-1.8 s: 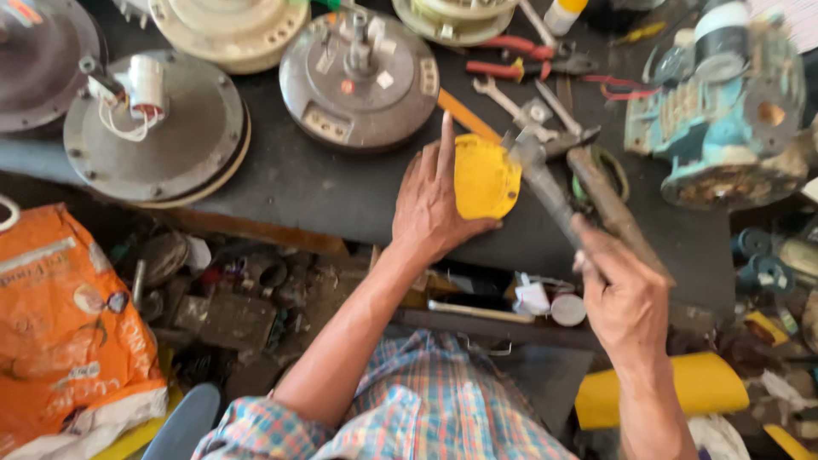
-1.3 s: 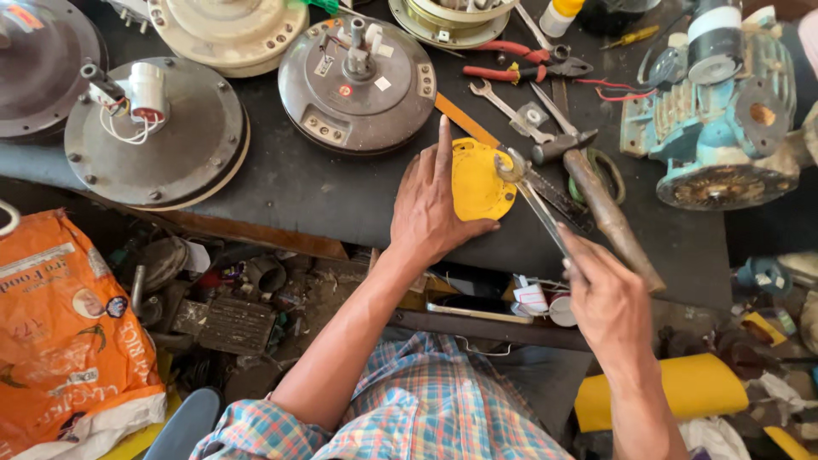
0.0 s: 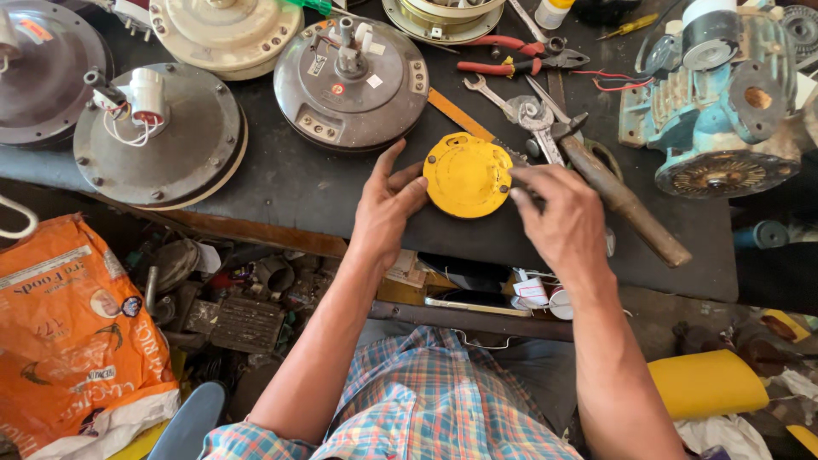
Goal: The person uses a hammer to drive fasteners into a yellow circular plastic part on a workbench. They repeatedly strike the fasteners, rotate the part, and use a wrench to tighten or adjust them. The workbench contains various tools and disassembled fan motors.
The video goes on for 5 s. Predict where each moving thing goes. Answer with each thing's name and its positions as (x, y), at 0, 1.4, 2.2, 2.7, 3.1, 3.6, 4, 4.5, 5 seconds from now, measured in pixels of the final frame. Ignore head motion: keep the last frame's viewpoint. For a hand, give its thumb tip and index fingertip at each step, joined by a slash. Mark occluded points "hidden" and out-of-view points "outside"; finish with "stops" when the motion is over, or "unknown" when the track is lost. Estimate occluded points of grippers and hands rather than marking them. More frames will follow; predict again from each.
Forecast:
large steel open-ended wrench: (560, 164) (563, 236) (521, 258) (529, 263) (546, 262) (548, 260) (576, 246) (532, 256) (501, 252)
left hand: (424, 180)/(402, 140) (458, 241)/(452, 118) (460, 241)/(452, 113) (461, 241)/(454, 116) (458, 242)/(468, 128) (460, 240)/(466, 125) (458, 238)/(464, 124) (459, 240)/(459, 117) (458, 240)/(457, 112)
right hand: (519, 192)/(518, 171) (565, 279)/(574, 235) (541, 298)/(540, 255) (557, 303)/(555, 263) (560, 301)/(559, 262) (566, 296)/(566, 258) (573, 286)/(574, 245) (536, 292)/(539, 250) (519, 289)/(517, 245)

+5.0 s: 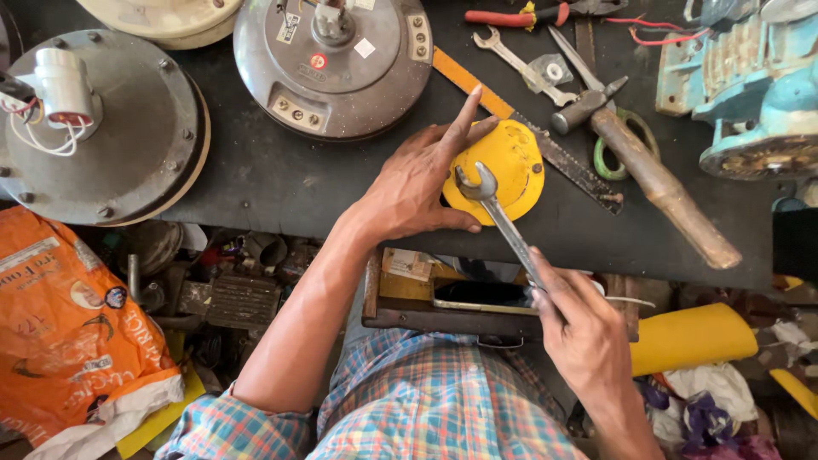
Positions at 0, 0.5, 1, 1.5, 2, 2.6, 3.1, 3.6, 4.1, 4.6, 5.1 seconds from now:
yellow round plastic cover: (495, 172) (497, 174) (498, 168) (499, 163) (501, 168) (496, 164) (495, 164) (521, 140) (515, 146) (509, 135) (493, 159)
large steel open-ended wrench: (521, 253) (519, 239) (574, 224) (598, 168) (620, 163) stops
left hand: (471, 239)/(473, 89) (478, 235)/(466, 82) (483, 219)/(458, 70) (451, 167)/(411, 99) (454, 164)/(417, 105) (450, 174)/(421, 107) (449, 171)/(422, 104) (423, 142)/(415, 102) (460, 171)/(431, 103) (461, 166)/(426, 94) (475, 158)/(412, 80)
right hand: (542, 295)/(542, 250) (538, 286)/(542, 239) (573, 277)/(588, 225) (599, 187)/(609, 152) (550, 167)/(546, 147) (555, 163)/(549, 155) (530, 169)/(525, 153) (467, 174)/(468, 156) (467, 171)/(460, 155) (466, 157)/(452, 146) (479, 146)/(466, 122)

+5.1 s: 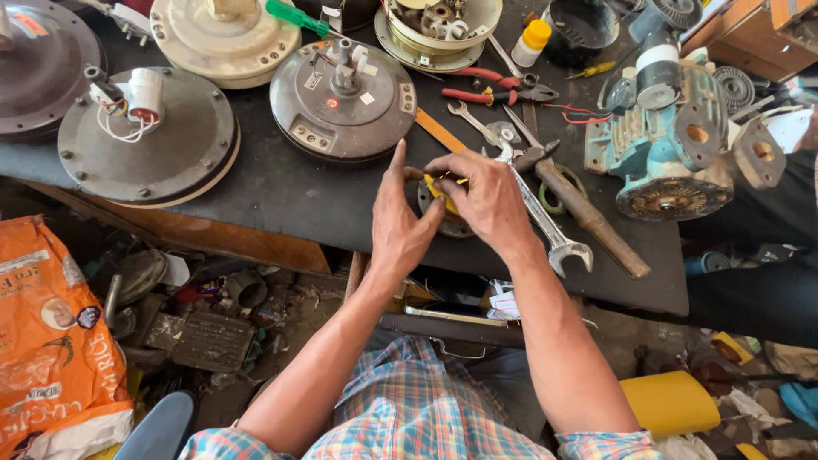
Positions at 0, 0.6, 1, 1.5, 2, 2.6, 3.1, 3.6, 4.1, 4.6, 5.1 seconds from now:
left hand: (438, 198)/(397, 138) (434, 193)/(403, 143) (436, 191)/(398, 143) (434, 189)/(401, 140) (435, 194)/(403, 144) (425, 181)/(395, 123) (422, 176)/(404, 115) (419, 173)/(410, 113) (419, 173)/(419, 111) (415, 175)/(421, 120) (424, 177)/(415, 116)
right hand: (440, 184)/(432, 166) (440, 183)/(433, 168) (437, 181)/(434, 167) (442, 180)/(432, 164) (438, 184)/(444, 178) (447, 186)/(447, 170) (440, 194)/(442, 167) (437, 200)/(441, 170) (438, 201)/(440, 173) (437, 203)/(439, 175) (456, 169)/(444, 154)

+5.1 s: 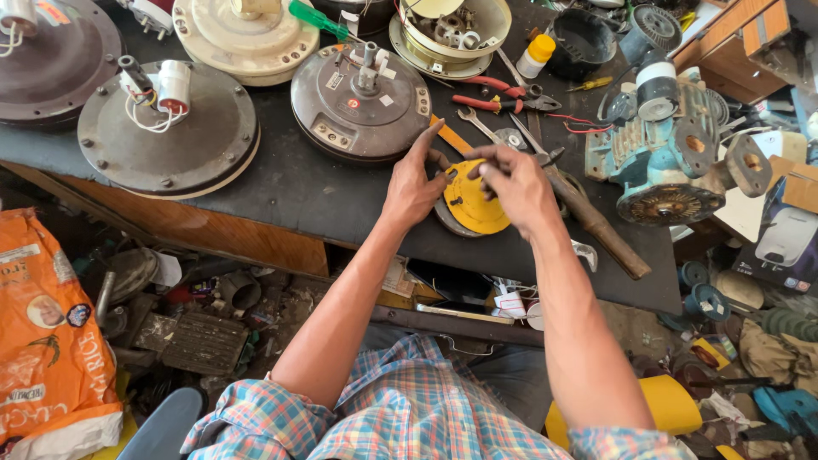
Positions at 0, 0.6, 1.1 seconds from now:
left hand: (445, 178)/(439, 120) (437, 172)/(428, 118) (432, 166)/(427, 124)
right hand: (478, 171)/(466, 156) (453, 177)/(459, 158) (455, 169)/(459, 156)

